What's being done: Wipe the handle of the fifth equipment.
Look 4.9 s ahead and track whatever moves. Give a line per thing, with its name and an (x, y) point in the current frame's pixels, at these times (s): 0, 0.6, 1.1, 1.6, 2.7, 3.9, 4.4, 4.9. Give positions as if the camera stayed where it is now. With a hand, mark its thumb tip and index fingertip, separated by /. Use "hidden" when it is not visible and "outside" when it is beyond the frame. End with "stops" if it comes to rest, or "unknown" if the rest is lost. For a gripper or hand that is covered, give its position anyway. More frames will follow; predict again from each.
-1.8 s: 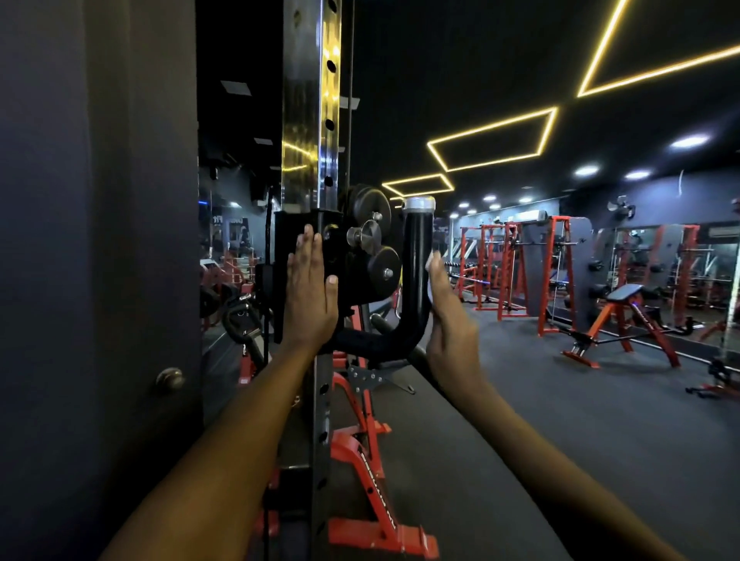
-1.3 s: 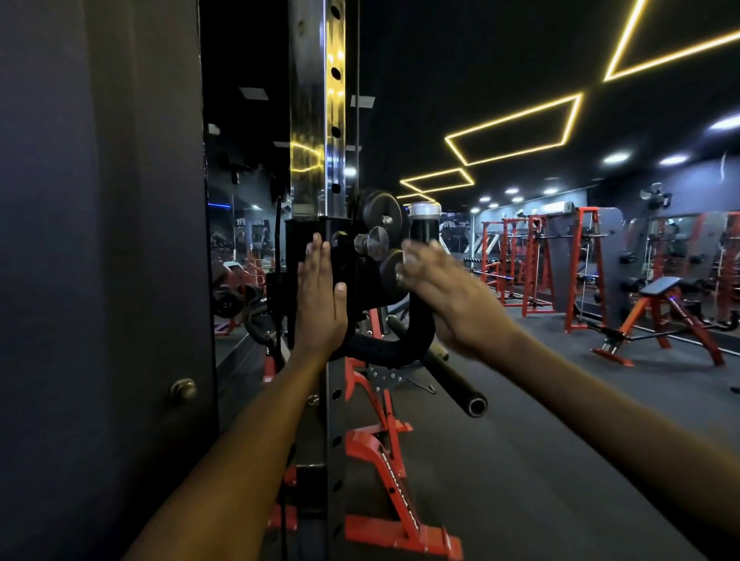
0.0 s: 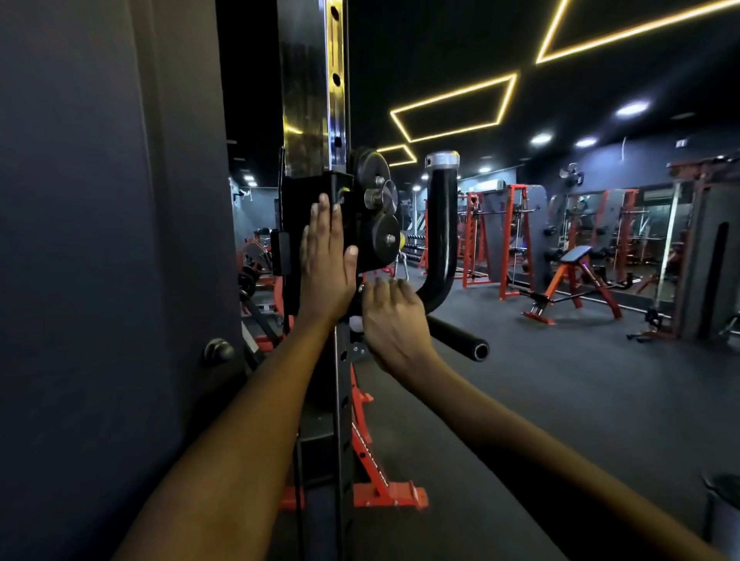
white wipe: (357, 324) (449, 193) (472, 244) (462, 168) (433, 149) hidden (356, 327) (364, 325)
left hand: (348, 240)/(329, 203) (348, 242)/(329, 203) (348, 242)/(329, 204) (347, 244)/(328, 205) (347, 176)/(321, 136) (348, 221)/(331, 183) stops
right hand: (375, 317)/(384, 307) (454, 249)/(451, 201) (466, 282)/(489, 233) (466, 183)/(461, 158) (469, 192)/(443, 136) (408, 322)/(399, 295) (393, 347)/(369, 328) (363, 323)/(368, 303)

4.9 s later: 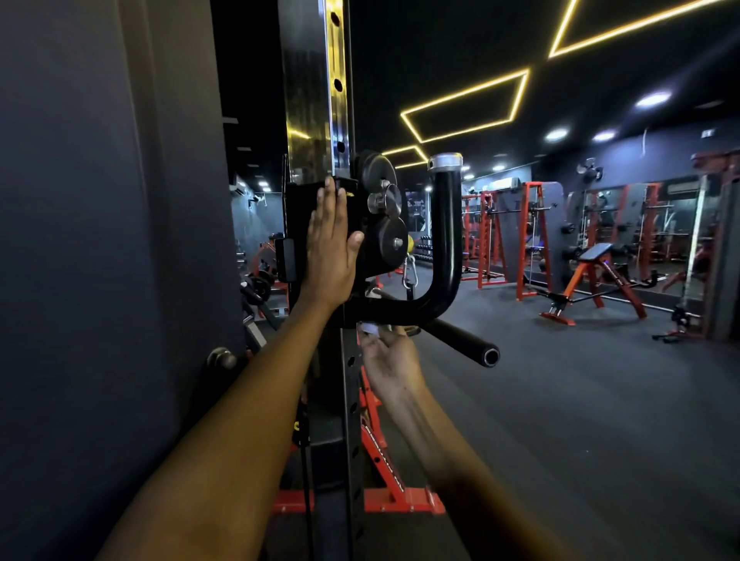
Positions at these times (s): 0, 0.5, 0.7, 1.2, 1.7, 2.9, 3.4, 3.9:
white wipe: (370, 330) (398, 331) (466, 298) (424, 328) (431, 322) (426, 159) hidden hidden
right hand: (369, 328)/(373, 308) (407, 337)/(405, 310) (477, 287)/(469, 260) (435, 373)/(439, 326) (472, 373)/(448, 315) (453, 212)/(419, 180) (428, 197)/(423, 181) (512, 264)/(492, 233)

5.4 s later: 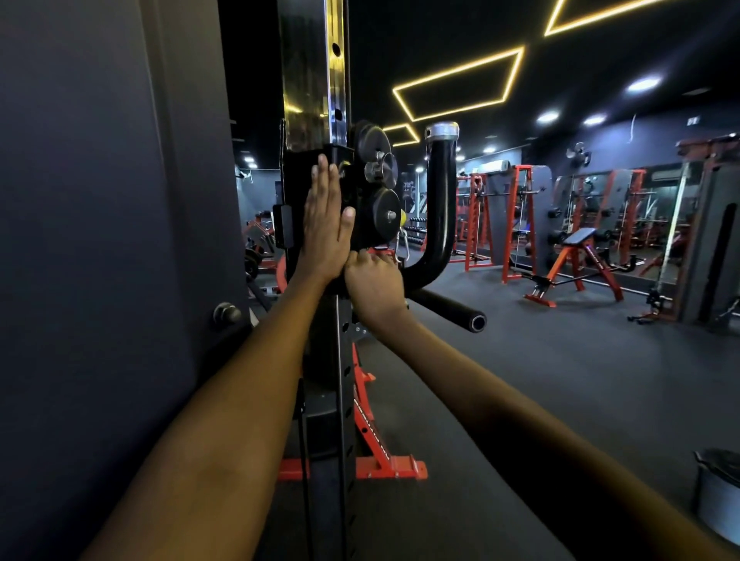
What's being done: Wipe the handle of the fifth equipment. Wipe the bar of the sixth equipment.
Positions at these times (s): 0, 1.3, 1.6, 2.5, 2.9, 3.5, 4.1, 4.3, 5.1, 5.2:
white wipe: hidden (479, 192) (449, 205) (439, 222) (367, 300) (479, 363) outside outside (569, 372) (555, 360)
left hand: (354, 199)/(329, 168) (352, 203)/(327, 167) (354, 203)/(327, 166) (353, 220)/(326, 183) (356, 229)/(326, 194) (399, 366)/(384, 349) outside/(643, 554) (687, 532)/(637, 510) (555, 399)/(527, 395) (548, 396)/(519, 390)
right hand: (364, 287)/(362, 286) (481, 195)/(474, 170) (449, 260)/(435, 210) (439, 287)/(447, 226) (362, 302)/(365, 289) (488, 366)/(486, 379) outside outside (571, 364)/(567, 370) (557, 354)/(552, 360)

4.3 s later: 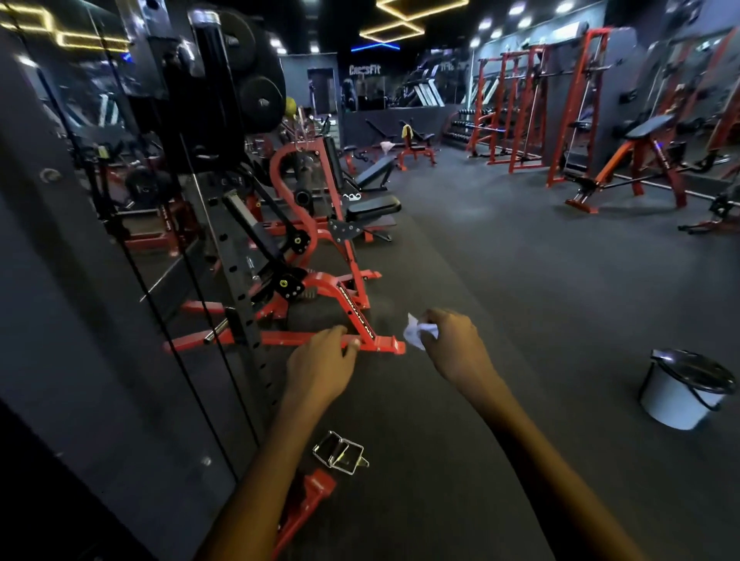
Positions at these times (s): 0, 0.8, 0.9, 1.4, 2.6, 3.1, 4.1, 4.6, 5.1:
white wipe: (419, 332) (406, 247) (403, 239) (355, 210) (293, 181) (307, 174) (303, 180) (305, 171) (302, 177)
left hand: (357, 331)/(348, 322) (374, 265)/(359, 262) (372, 263)/(353, 258) (332, 198)/(302, 178) (304, 211)/(292, 185) (308, 208)/(297, 183) (298, 199)/(291, 173) (300, 197)/(289, 179) (298, 208)/(286, 177)
right hand: (424, 324)/(424, 329) (410, 241)/(407, 246) (405, 234)/(403, 239) (357, 211)/(356, 211) (316, 199)/(303, 174) (321, 196)/(311, 169) (316, 195)/(303, 174) (315, 194)/(304, 166) (313, 193)/(302, 173)

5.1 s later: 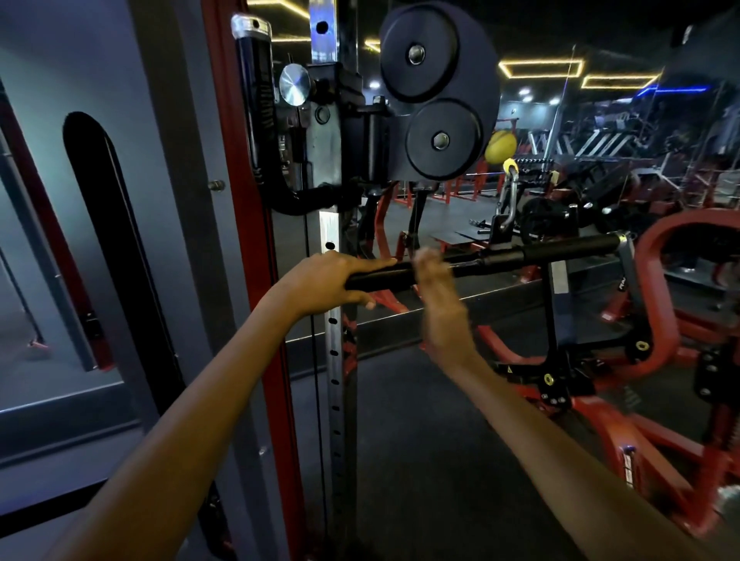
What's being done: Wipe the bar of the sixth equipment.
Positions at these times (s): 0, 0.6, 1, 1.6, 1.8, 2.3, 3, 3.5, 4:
white wipe: (453, 259) (424, 267) (379, 268) (446, 264) (377, 279) (364, 289) (460, 313) (477, 293) (433, 296)
black straight cable bar: (495, 263) (490, 262) (487, 268) (479, 273) stops
left hand: (374, 298)/(393, 250) (367, 305)/(383, 254) (348, 311)/(358, 264) (329, 318)/(336, 273) (338, 319)/(344, 272) (335, 320)/(345, 270) (328, 317)/(338, 272) (320, 313)/(331, 271) (328, 317)/(339, 271)
right hand: (443, 290)/(429, 252) (455, 299)/(428, 261) (411, 297)/(384, 268) (458, 302)/(461, 255) (387, 321)/(363, 289) (413, 310)/(385, 279) (481, 310)/(475, 304) (463, 290)/(455, 290) (431, 300)/(429, 282)

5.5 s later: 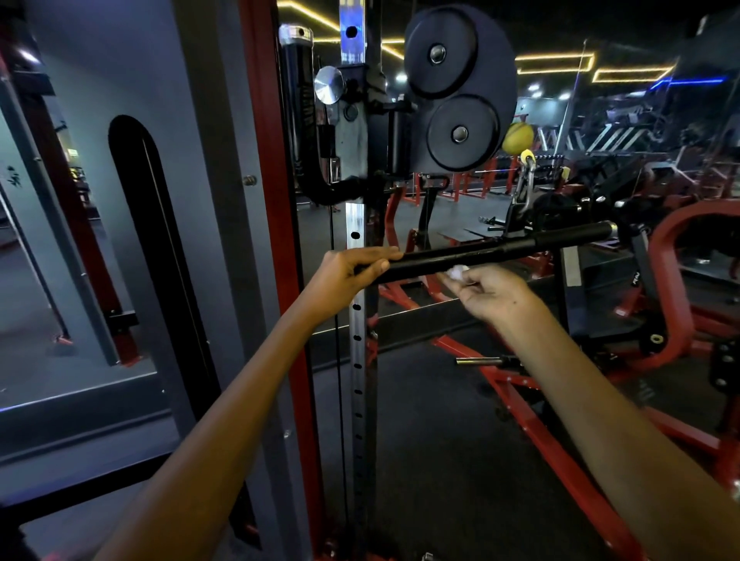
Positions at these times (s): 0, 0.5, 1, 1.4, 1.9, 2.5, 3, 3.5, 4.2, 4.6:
white wipe: (457, 273) (509, 269) (431, 278) (402, 289) (497, 276) (532, 243) (539, 242) (532, 244) (541, 238) (577, 238)
left hand: (383, 265)/(395, 249) (370, 274)/(383, 255) (370, 264)/(381, 248) (368, 268)/(379, 250) (359, 266)/(371, 251) (466, 259)/(476, 226) (486, 249)/(481, 235) (484, 249)/(480, 234) (536, 209)/(531, 166) (521, 214)/(529, 165)
right hand: (467, 277)/(462, 261) (504, 268)/(504, 255) (416, 281)/(416, 263) (388, 296)/(381, 274) (507, 285)/(507, 273) (541, 280)/(536, 234) (546, 260)/(538, 229) (550, 260)/(531, 229) (555, 253)/(543, 230) (576, 256)/(569, 232)

